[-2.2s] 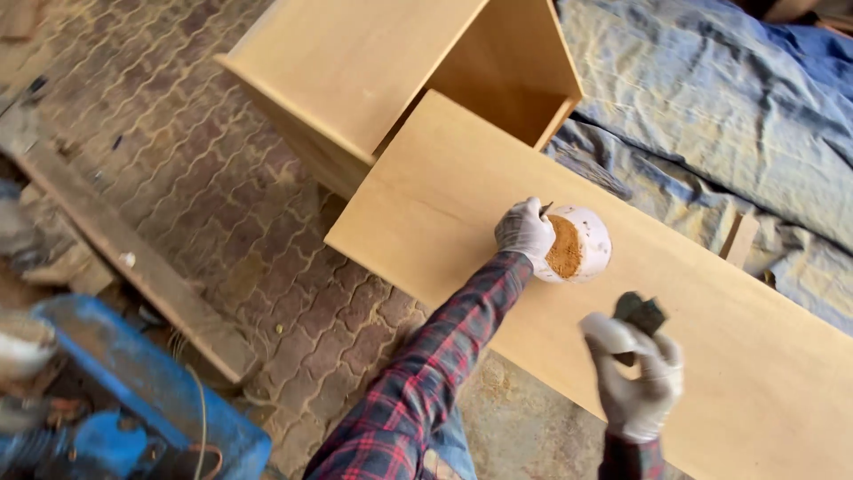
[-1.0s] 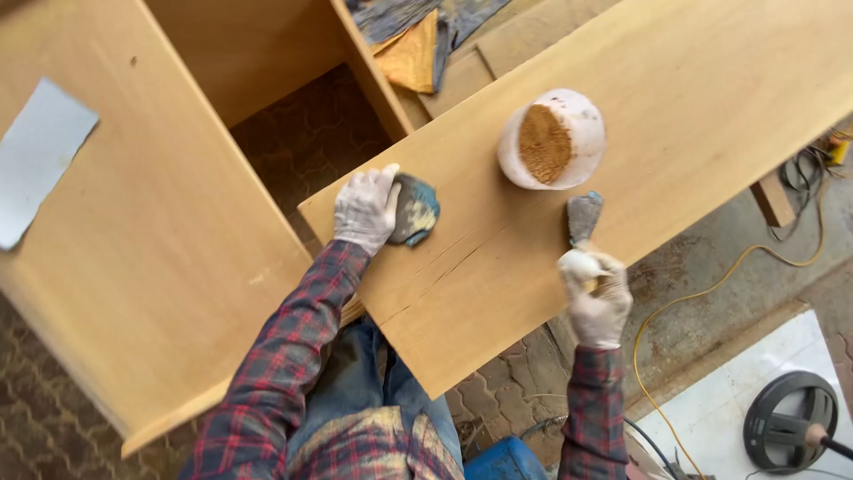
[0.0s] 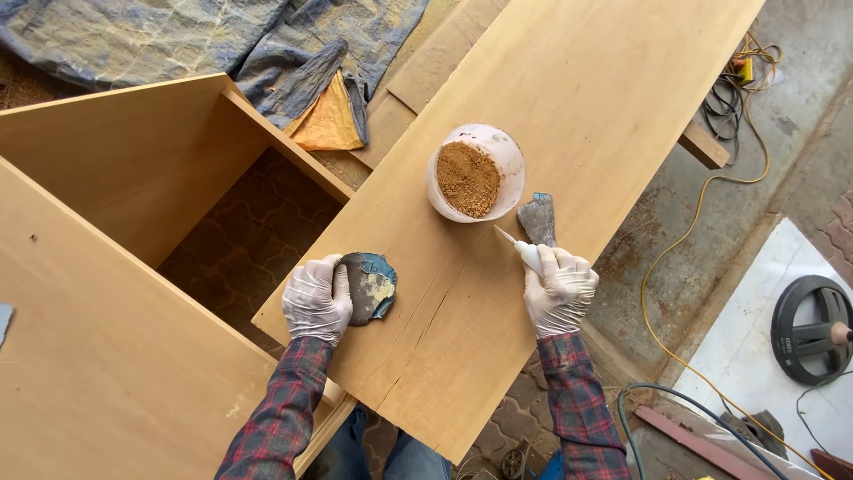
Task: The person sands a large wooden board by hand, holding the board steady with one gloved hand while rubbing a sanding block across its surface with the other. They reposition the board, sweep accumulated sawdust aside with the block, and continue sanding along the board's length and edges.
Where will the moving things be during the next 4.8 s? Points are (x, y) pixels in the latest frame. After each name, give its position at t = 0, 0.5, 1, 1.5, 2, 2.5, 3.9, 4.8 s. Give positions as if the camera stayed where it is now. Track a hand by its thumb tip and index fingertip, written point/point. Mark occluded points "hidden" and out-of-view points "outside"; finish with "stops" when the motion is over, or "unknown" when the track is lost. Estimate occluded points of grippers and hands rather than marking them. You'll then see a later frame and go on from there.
white glue bottle: (528, 253) (605, 224) (581, 179) stops
wide paint-stained metal scraper: (367, 287) (358, 282) (379, 280) (437, 258) (440, 272) (334, 311) (377, 433) (368, 406)
left hand: (342, 267)/(339, 258) (335, 266)/(330, 260) (365, 250)/(370, 244) (434, 198)/(426, 152) (448, 192)/(419, 175) (338, 263)/(303, 238) (358, 432)/(354, 418) (375, 410)/(375, 385)
right hand: (528, 259)/(539, 247) (580, 225)/(611, 221) (575, 190)/(592, 169) (473, 170)/(457, 164) (475, 204)/(473, 191) (438, 324)/(433, 315) (411, 336)/(392, 329) (465, 297)/(430, 283)

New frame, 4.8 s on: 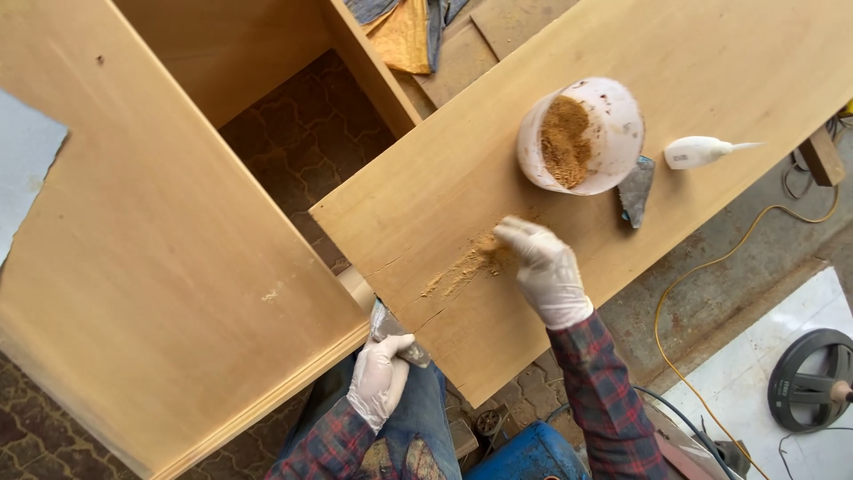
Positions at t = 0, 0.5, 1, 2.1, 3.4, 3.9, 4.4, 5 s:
left hand: (404, 338)/(406, 315) (400, 334)/(402, 316) (400, 335)/(395, 305) (405, 334)/(406, 322) (413, 346)/(412, 334) (417, 343)/(410, 320) (420, 345)/(391, 286) (418, 345)/(383, 286)
right hand: (533, 250)/(502, 225) (585, 207)/(589, 194) (574, 119)/(564, 91) (484, 293)/(476, 282) (581, 118)/(583, 109) (597, 170)/(595, 157) (438, 324)/(428, 315) (475, 284)/(450, 274)

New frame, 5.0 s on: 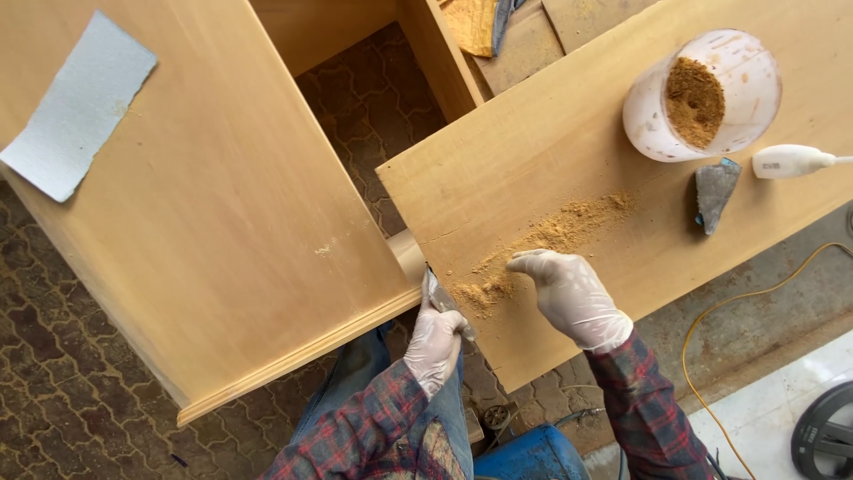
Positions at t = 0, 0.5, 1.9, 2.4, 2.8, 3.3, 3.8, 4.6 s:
small blue-grey scraper: (714, 193) (714, 193) (570, 229) (594, 224) (580, 217) (627, 220) (644, 187) (673, 168)
left hand: (462, 324)/(433, 260) (452, 317)/(447, 300) (449, 320)/(443, 294) (452, 321)/(440, 286) (457, 322)/(437, 274) (455, 318)/(435, 275) (452, 318)/(441, 285) (448, 317)/(436, 290)
right hand: (535, 270)/(510, 257) (601, 251)/(603, 230) (580, 252)/(571, 226) (591, 257)/(586, 227) (591, 249)/(584, 223) (627, 246)/(619, 219) (650, 220)/(642, 189) (671, 203)/(665, 176)

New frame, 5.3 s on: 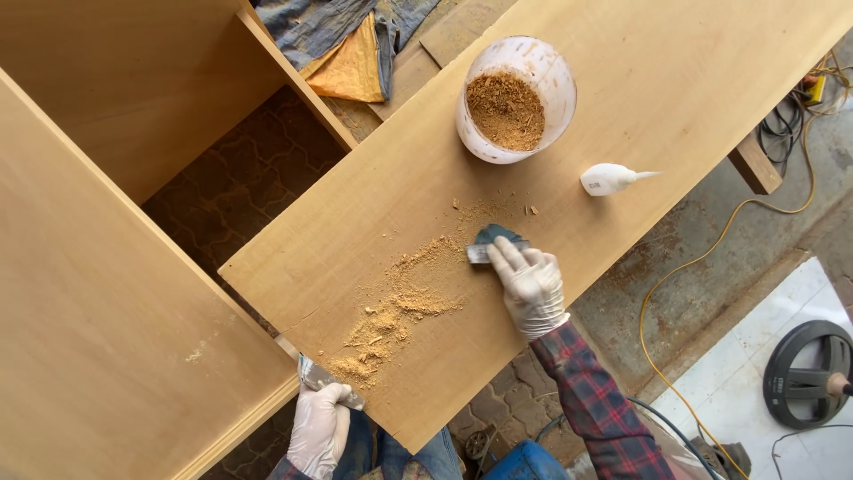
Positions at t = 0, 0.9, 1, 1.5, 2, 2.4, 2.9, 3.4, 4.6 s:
small blue-grey scraper: (494, 245) (479, 255) (504, 219) (480, 242) (460, 223) (452, 260) (423, 279) (422, 292) (424, 292)
left hand: (344, 388)/(328, 361) (345, 386)/(327, 357) (344, 388)/(327, 357) (347, 389)/(319, 343) (349, 389)/(318, 342) (350, 386)/(328, 340) (348, 392)/(322, 334) (350, 381)/(335, 341) (351, 383)/(336, 342)
right hand: (507, 258)/(491, 235) (502, 271)/(484, 247) (515, 253)/(500, 228) (497, 257)/(486, 234) (470, 257)/(453, 231) (462, 271)/(447, 250) (433, 309)/(422, 285) stops

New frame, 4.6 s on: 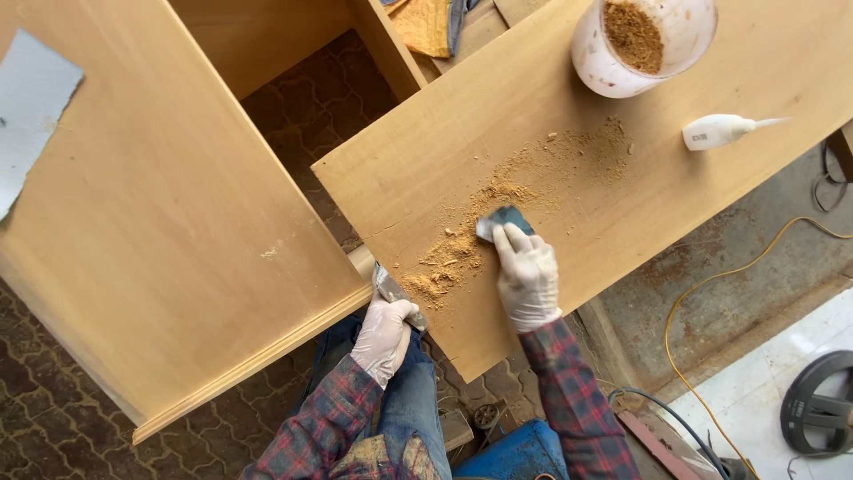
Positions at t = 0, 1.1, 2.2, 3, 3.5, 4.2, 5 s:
wide paint-stained metal scraper: (395, 291) (392, 294) (391, 291) (365, 257) (372, 264) stops
small blue-grey scraper: (503, 224) (467, 244) (489, 217) (447, 199) (400, 205) (434, 194) (388, 231)
left hand: (412, 308)/(397, 269) (411, 307)/(397, 266) (409, 307)/(403, 286) (389, 276)/(386, 253) (392, 280)/(379, 239) (393, 281)/(373, 228) (392, 281)/(380, 243)
right hand: (512, 238)/(506, 218) (474, 262)/(468, 241) (498, 241)/(494, 219) (448, 223)/(436, 199) (418, 231)/(394, 213) (441, 213)/(427, 185) (400, 244)/(378, 226)

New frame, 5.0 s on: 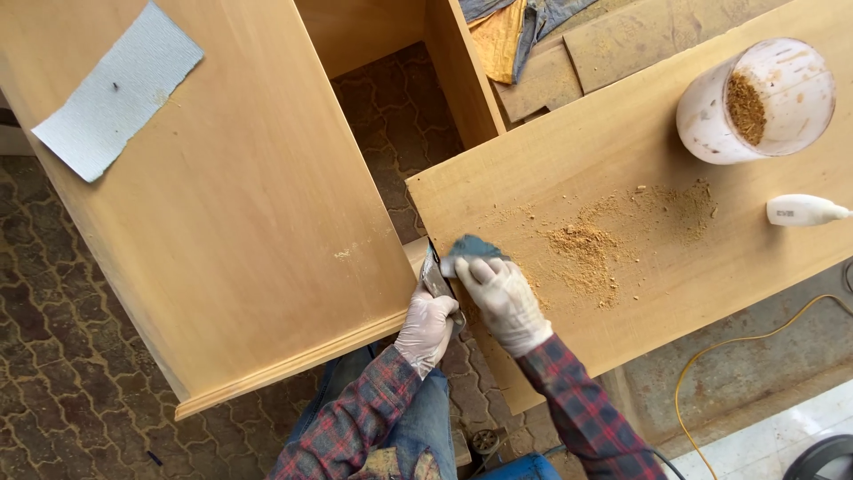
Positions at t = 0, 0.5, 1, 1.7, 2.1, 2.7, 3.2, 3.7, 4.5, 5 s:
wide paint-stained metal scraper: (436, 280) (434, 280) (433, 281) (435, 281) (434, 281) (434, 283) (438, 280) (436, 285) (436, 282) (447, 309)
small blue-grey scraper: (469, 255) (487, 256) (492, 227) (486, 251) (465, 239) (538, 202) (494, 240) (466, 248) (467, 241) (481, 270)
left hand: (456, 302)/(449, 262) (455, 304)/(453, 282) (454, 303)/(454, 288) (456, 316)/(461, 307) (455, 304)/(456, 286) (454, 310)/(454, 303) (459, 309)/(457, 295) (455, 308)/(451, 288) (456, 312)/(456, 290) (464, 335)/(457, 286)
right hand: (478, 269)/(461, 248) (494, 287)/(473, 265) (490, 253)/(477, 232) (492, 281)/(472, 261) (470, 277)/(457, 252) (531, 217)/(522, 194) (484, 259)/(480, 234) (479, 261)/(457, 253) (472, 269)/(457, 246) (491, 294)/(466, 281)

